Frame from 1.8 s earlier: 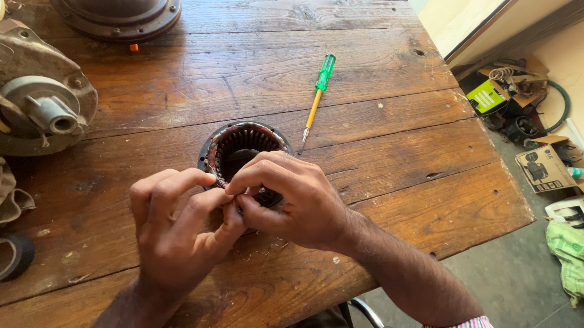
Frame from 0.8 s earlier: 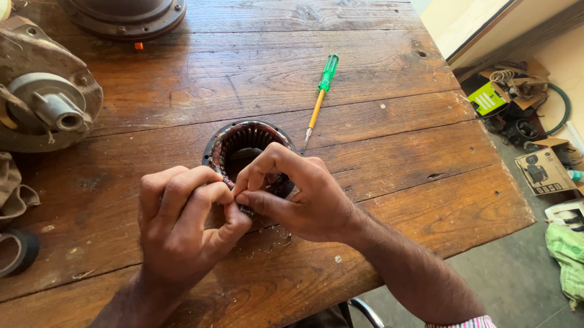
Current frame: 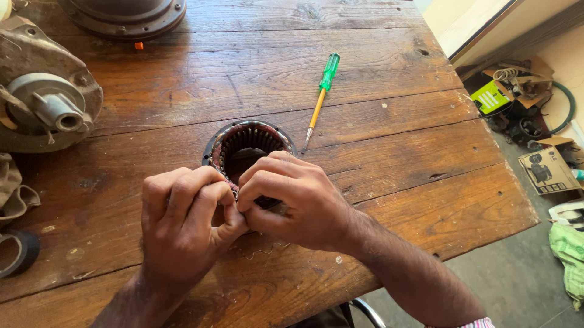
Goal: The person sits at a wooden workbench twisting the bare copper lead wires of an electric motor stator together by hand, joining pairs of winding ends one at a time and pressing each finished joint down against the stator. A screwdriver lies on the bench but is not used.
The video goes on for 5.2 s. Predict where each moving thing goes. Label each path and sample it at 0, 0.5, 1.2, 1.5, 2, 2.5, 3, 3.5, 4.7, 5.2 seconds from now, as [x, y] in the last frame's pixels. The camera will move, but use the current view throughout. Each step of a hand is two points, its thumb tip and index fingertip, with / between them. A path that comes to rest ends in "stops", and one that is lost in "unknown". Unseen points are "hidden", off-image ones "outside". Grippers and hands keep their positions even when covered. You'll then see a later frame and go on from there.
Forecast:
left hand: [232, 196]/[226, 192] [233, 202]/[223, 197] [251, 217]/[231, 197] [237, 206]/[228, 196] [238, 203]/[227, 196] [238, 207]/[227, 194] [245, 199]/[229, 193] [235, 201]/[228, 191] [242, 209]/[230, 194] [244, 204]/[231, 192]
right hand: [241, 210]/[246, 203] [240, 211]/[240, 202] [247, 211]/[240, 177] [244, 211]/[239, 181] [244, 208]/[241, 178] [244, 209]/[233, 186] [248, 202]/[242, 187] [244, 206]/[244, 176] [245, 208]/[240, 183] [246, 208]/[246, 186]

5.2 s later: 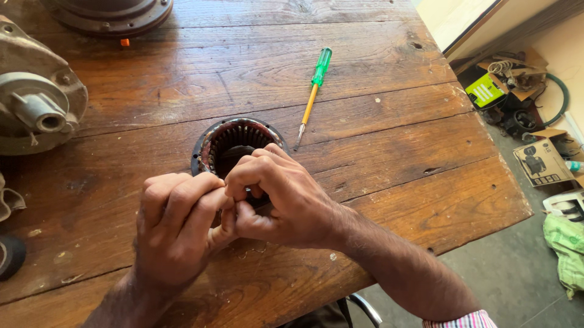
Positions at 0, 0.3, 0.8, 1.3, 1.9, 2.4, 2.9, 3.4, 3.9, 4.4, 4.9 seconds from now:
thin copper stator lead wires: [232, 199] [235, 196] [225, 192] [226, 198] [228, 195] [232, 192] [236, 192] [237, 185] [248, 188] [249, 189] [255, 200]
left hand: [238, 203]/[223, 191] [231, 204]/[225, 197] [232, 192]/[214, 184] [244, 201]/[218, 189] [236, 200]/[222, 187] [248, 205]/[225, 189] [248, 201]/[227, 188] [233, 188]/[224, 182] [243, 195]/[237, 188] [240, 196]/[236, 189] [258, 198]/[244, 191]
right hand: [239, 206]/[238, 185] [255, 187]/[251, 161] [235, 199]/[228, 183] [237, 198]/[232, 188] [235, 201]/[234, 186] [235, 198]/[237, 180] [243, 194]/[243, 178] [247, 183]/[246, 167] [255, 188]/[264, 176] [260, 187]/[269, 165] [261, 196]/[268, 166]

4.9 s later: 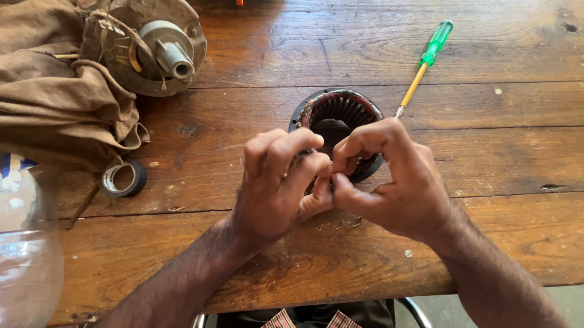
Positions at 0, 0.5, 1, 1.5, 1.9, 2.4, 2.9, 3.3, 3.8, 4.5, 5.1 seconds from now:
left hand: [333, 175]/[322, 164] [330, 176]/[330, 163] [337, 183]/[329, 165] [334, 168]/[324, 163] [323, 160]/[320, 157] [335, 183]/[328, 162] [335, 188]/[328, 160] [339, 190]/[328, 160] [334, 173]/[325, 163] [335, 181]/[329, 156] [332, 169]/[326, 157]
right hand: [337, 173]/[353, 144] [332, 182]/[343, 150] [334, 178]/[344, 151] [342, 166]/[353, 143] [335, 169]/[351, 140] [333, 177]/[345, 151] [332, 176]/[339, 158] [332, 178]/[340, 159] [336, 168]/[350, 138] stops

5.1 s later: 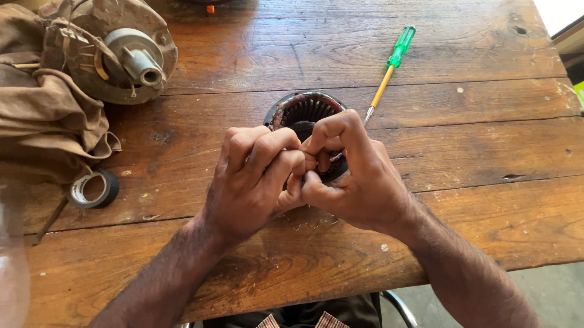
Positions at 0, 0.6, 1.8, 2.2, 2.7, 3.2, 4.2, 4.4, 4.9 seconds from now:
left hand: [310, 170]/[303, 159] [306, 167]/[297, 163] [304, 177]/[294, 160] [302, 182]/[295, 161] [306, 194]/[297, 167] [305, 176]/[298, 168] [294, 167]/[286, 159] [294, 167]/[286, 158] [310, 180]/[293, 159]
right hand: [309, 171]/[321, 138] [306, 170]/[320, 136] [303, 179]/[308, 159] [303, 180]/[309, 158] [308, 182]/[308, 160] [312, 172]/[314, 160] [299, 178]/[305, 165] stops

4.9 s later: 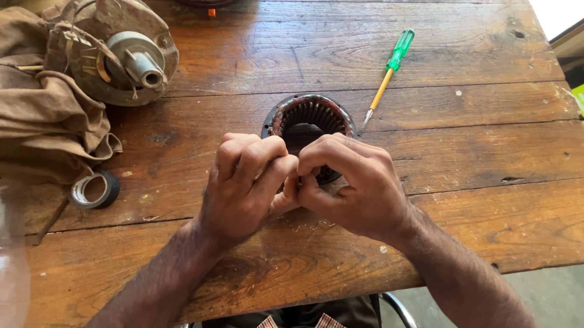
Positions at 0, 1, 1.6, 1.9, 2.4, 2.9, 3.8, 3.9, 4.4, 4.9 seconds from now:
left hand: [310, 182]/[293, 161] [295, 170]/[290, 164] [290, 172]/[292, 166] [304, 180]/[295, 167] [304, 176]/[294, 166] [313, 182]/[294, 170] [296, 164]/[284, 155] [290, 164]/[283, 158] [292, 170]/[282, 160] [299, 169]/[282, 161]
right hand: [301, 177]/[304, 169] [302, 181]/[308, 159] [304, 181]/[306, 161] [309, 183]/[308, 163] [308, 174]/[313, 154] [306, 169]/[325, 140] [301, 177]/[305, 158] [297, 175]/[301, 151] [298, 172]/[301, 161] [300, 172]/[300, 161]

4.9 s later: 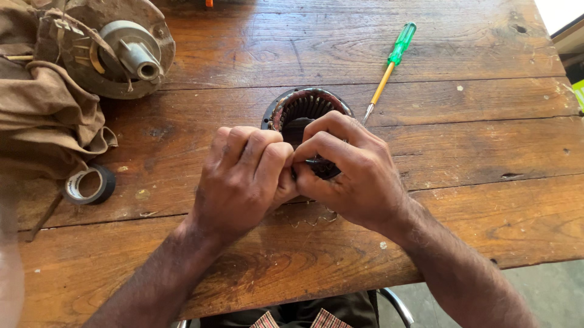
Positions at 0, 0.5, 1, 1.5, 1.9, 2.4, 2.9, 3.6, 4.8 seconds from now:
thin copper stator lead wires: [294, 164] [291, 165] [299, 165] [288, 162] [286, 162] [290, 169] [294, 168] [306, 165] [309, 160]
left hand: [299, 165]/[281, 156] [286, 153]/[279, 155] [286, 159]/[281, 158] [288, 161]/[278, 152] [296, 164]/[281, 153] [295, 169]/[282, 157] [297, 170]/[285, 157] [304, 177]/[293, 164] [309, 174]/[295, 156]
right hand: [299, 167]/[300, 157] [294, 172]/[301, 166] [311, 159]/[316, 163] [290, 173]/[290, 159] [293, 173]/[290, 162] [295, 171]/[298, 161] [299, 173]/[302, 162] [307, 175]/[313, 146] [308, 168]/[319, 134]

